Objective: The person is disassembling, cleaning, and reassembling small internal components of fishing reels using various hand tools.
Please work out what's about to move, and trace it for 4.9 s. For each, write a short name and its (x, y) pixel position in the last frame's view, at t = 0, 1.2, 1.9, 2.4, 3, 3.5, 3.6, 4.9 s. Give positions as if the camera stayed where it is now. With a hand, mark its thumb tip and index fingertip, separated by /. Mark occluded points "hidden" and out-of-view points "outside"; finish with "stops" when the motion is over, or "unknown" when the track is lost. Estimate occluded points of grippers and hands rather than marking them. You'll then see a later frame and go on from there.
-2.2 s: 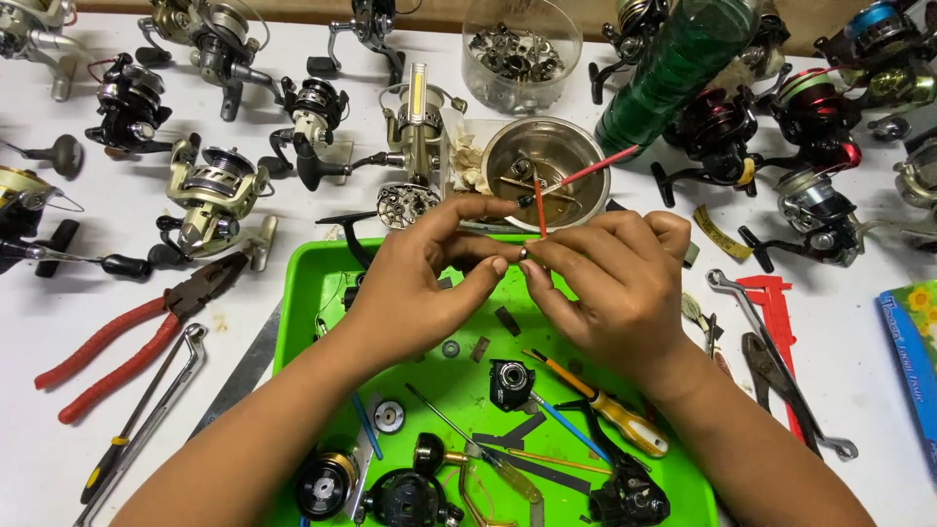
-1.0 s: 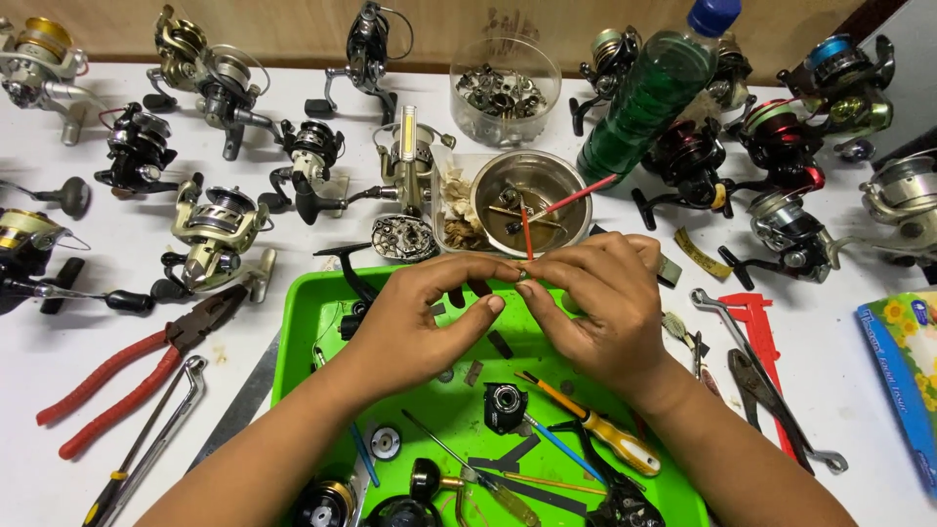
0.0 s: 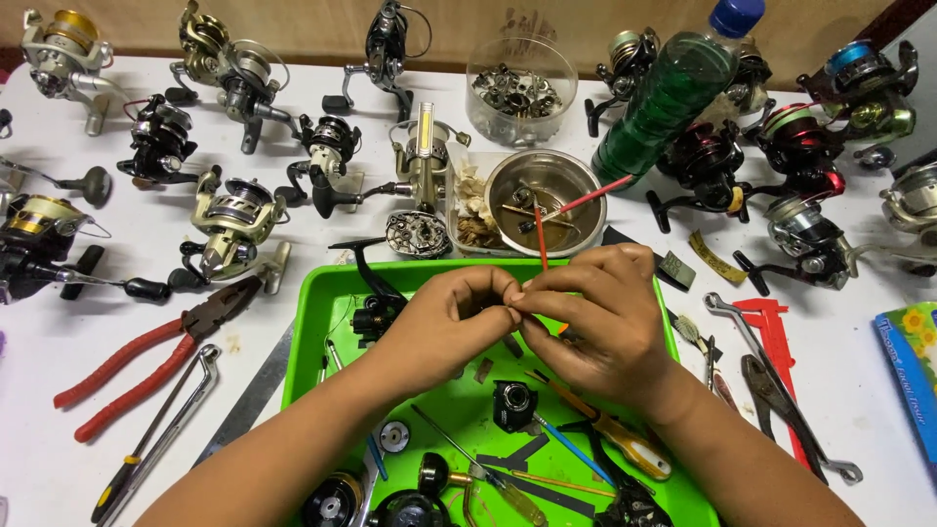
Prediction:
small metal reel bearing: (518, 297) (513, 295) (524, 289) (528, 286) (531, 282) (534, 278) (533, 279) (506, 271)
left hand: (511, 317)/(524, 314) (518, 319)/(522, 320) (514, 290)/(523, 289) (515, 288)/(525, 282) (517, 296)/(529, 285) (514, 294)/(529, 283) (514, 293)/(529, 282) (500, 278)/(501, 278)
right hand: (517, 302)/(513, 303) (514, 312)/(514, 312) (530, 291)/(530, 285) (533, 286)/(532, 282) (537, 281)/(531, 280) (538, 276)/(534, 271) (539, 276)/(535, 272) unknown

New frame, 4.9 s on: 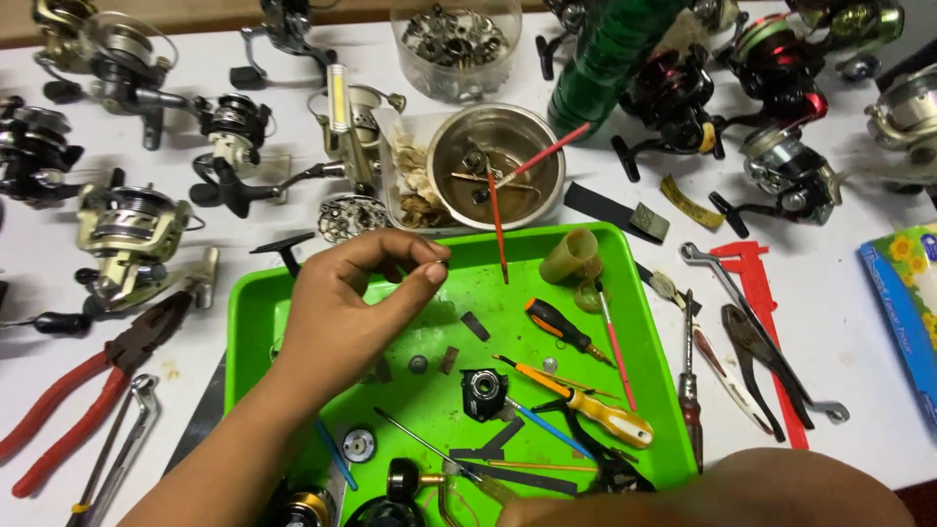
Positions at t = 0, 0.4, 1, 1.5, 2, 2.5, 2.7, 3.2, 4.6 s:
small metal reel bearing: (442, 262) (441, 265) (446, 268) (438, 254) (435, 256) (441, 263) (456, 283) (472, 301) (433, 251)
brown-handled screwdriver: (688, 385) (688, 385) (688, 385) (688, 385) (688, 385) (747, 399) (722, 450) (607, 429) (701, 362)
left hand: (436, 271)/(437, 270) (436, 273)/(435, 270) (438, 275)/(436, 276) (430, 261)/(438, 265) (429, 266)/(429, 261) (435, 277)/(450, 247) (452, 302)/(460, 274) (463, 317)/(473, 290) (432, 264)/(429, 245)

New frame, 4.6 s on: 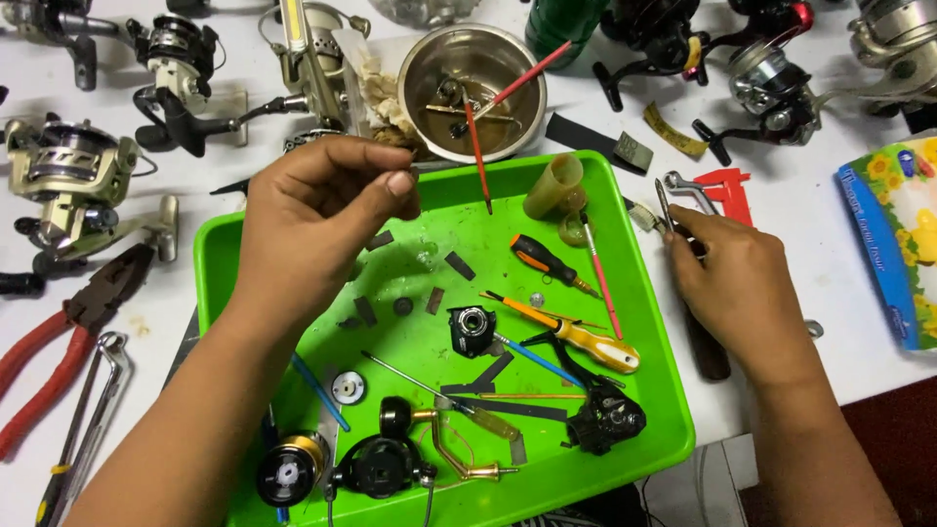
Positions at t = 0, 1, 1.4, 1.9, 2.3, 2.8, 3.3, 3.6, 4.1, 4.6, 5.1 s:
small metal reel bearing: (410, 170) (393, 164) (384, 157) (384, 153) (378, 148) (394, 166) (396, 168) (399, 159) (377, 156) (402, 176) (409, 176)
brown-handled screwdriver: (688, 278) (659, 280) stops
left hand: (409, 183)/(405, 164) (384, 168)/(390, 142) (380, 160)/(382, 141) (379, 158)/(377, 136) (367, 155)/(373, 136) (384, 172)/(392, 158) (387, 173)/(390, 160) (393, 169)/(390, 152) (385, 161)/(372, 161) (402, 179)/(394, 173) (409, 188)/(407, 166)
right hand: (671, 240)/(670, 211) (662, 265)/(660, 239) (650, 296)/(634, 273) (519, 410)/(503, 397) (564, 370)/(544, 344) (659, 285)/(642, 272) (622, 327)/(618, 308) (640, 313)/(637, 298) (700, 288)/(692, 275) (654, 264)/(646, 243) (556, 278)/(569, 263)

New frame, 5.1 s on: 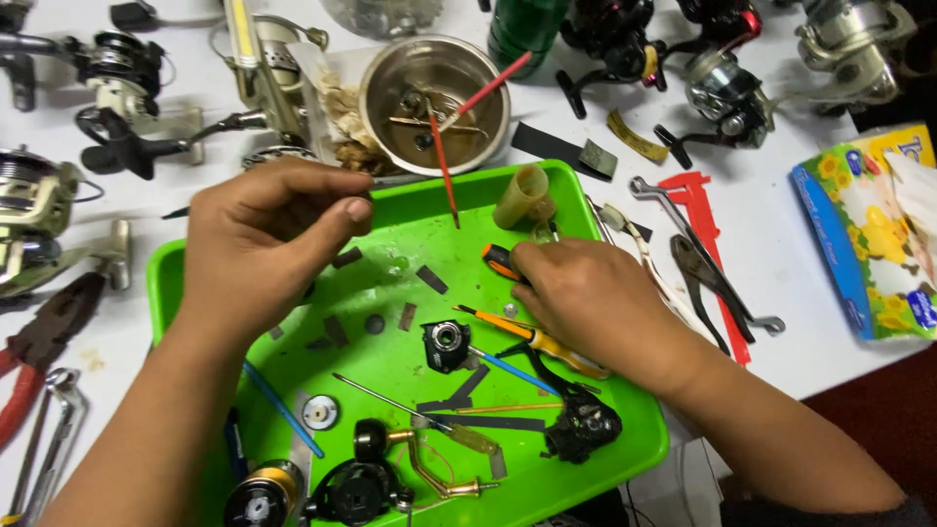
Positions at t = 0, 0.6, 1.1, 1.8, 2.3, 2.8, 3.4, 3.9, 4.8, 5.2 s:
small metal reel bearing: (366, 196) (389, 215) (399, 237) (403, 240) (402, 241) (406, 259) (413, 260) (419, 269) (433, 284) (436, 284)
black and orange screwdriver: (515, 269) (604, 245) (513, 247) (514, 254) (507, 260) (503, 257) (491, 265) (489, 274) (489, 267) (490, 265)
left hand: (366, 209)/(364, 186) (386, 231)/(390, 203) (402, 249)/(401, 224) (403, 251)/(404, 229) (410, 255)/(401, 233) (412, 274)/(413, 247) (416, 277)/(420, 246) (416, 286)/(419, 260) (443, 307)/(435, 276) (445, 305)/(447, 272)
right hand: (525, 288)/(537, 273) (584, 272)/(615, 218) (506, 272)/(540, 231) (509, 266)/(523, 247) (494, 270)/(510, 254) (495, 274)/(501, 242) (476, 282)/(471, 252) (471, 291)/(467, 263) (485, 277)/(459, 260) (487, 274)/(454, 260)

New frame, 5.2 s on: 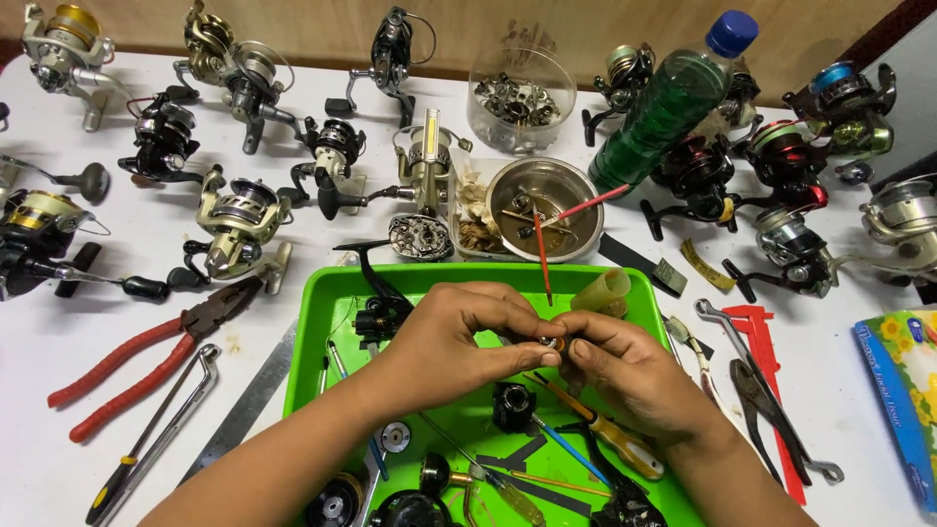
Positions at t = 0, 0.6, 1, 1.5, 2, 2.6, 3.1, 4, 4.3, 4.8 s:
small metal reel bearing: (549, 343) (528, 290) (525, 300) (540, 320) (542, 304) (531, 317) (535, 312) (556, 305) stops
black and orange screwdriver: (572, 344) (632, 336) (614, 394) hidden hidden hidden hidden hidden hidden hidden
left hand: (553, 361)/(558, 335) (522, 300)/(532, 277) (525, 309)/(539, 277) (534, 324)/(542, 277) (532, 311)/(539, 302) (521, 329)/(530, 322) (528, 321)/(529, 318) (540, 316)/(555, 307) (542, 315)/(559, 307) (545, 316)/(561, 302)
right hand: (576, 349)/(546, 332) (622, 350)/(619, 326) (604, 399)/(608, 376) (541, 328)/(539, 310) (544, 307)/(536, 301) (529, 317)/(523, 318) (538, 316)/(539, 309) (562, 307)/(558, 300) (561, 309)/(555, 300) (564, 311)/(562, 294)

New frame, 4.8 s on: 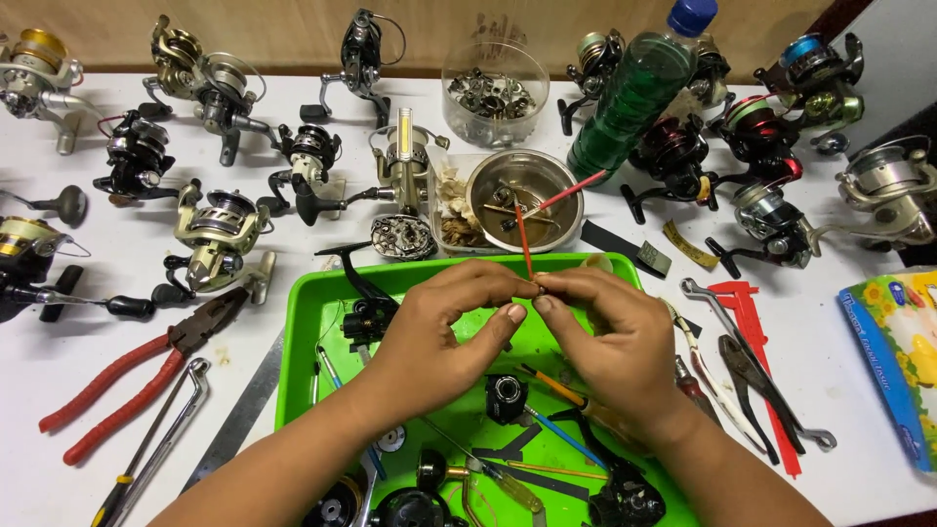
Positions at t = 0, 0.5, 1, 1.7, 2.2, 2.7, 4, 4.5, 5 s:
small metal reel bearing: (537, 291) (527, 294) (527, 304) (525, 306) (531, 294) (528, 298) (550, 155) (516, 192) (517, 184)
left hand: (522, 304)/(537, 289) (517, 300)/(522, 301) (515, 305)/(523, 307) (516, 304)/(525, 311) (515, 302)/(525, 297) (515, 305)/(527, 297) (538, 174)/(551, 152) (502, 197)/(514, 188) (511, 185)/(515, 170)
right hand: (543, 298)/(539, 281) (532, 306)/(530, 283) (523, 309)/(525, 298) (532, 308)/(528, 302) (537, 294)/(534, 290) (532, 297)/(526, 294) (554, 162)/(537, 174) (583, 168)/(557, 138) (590, 180)/(579, 151)

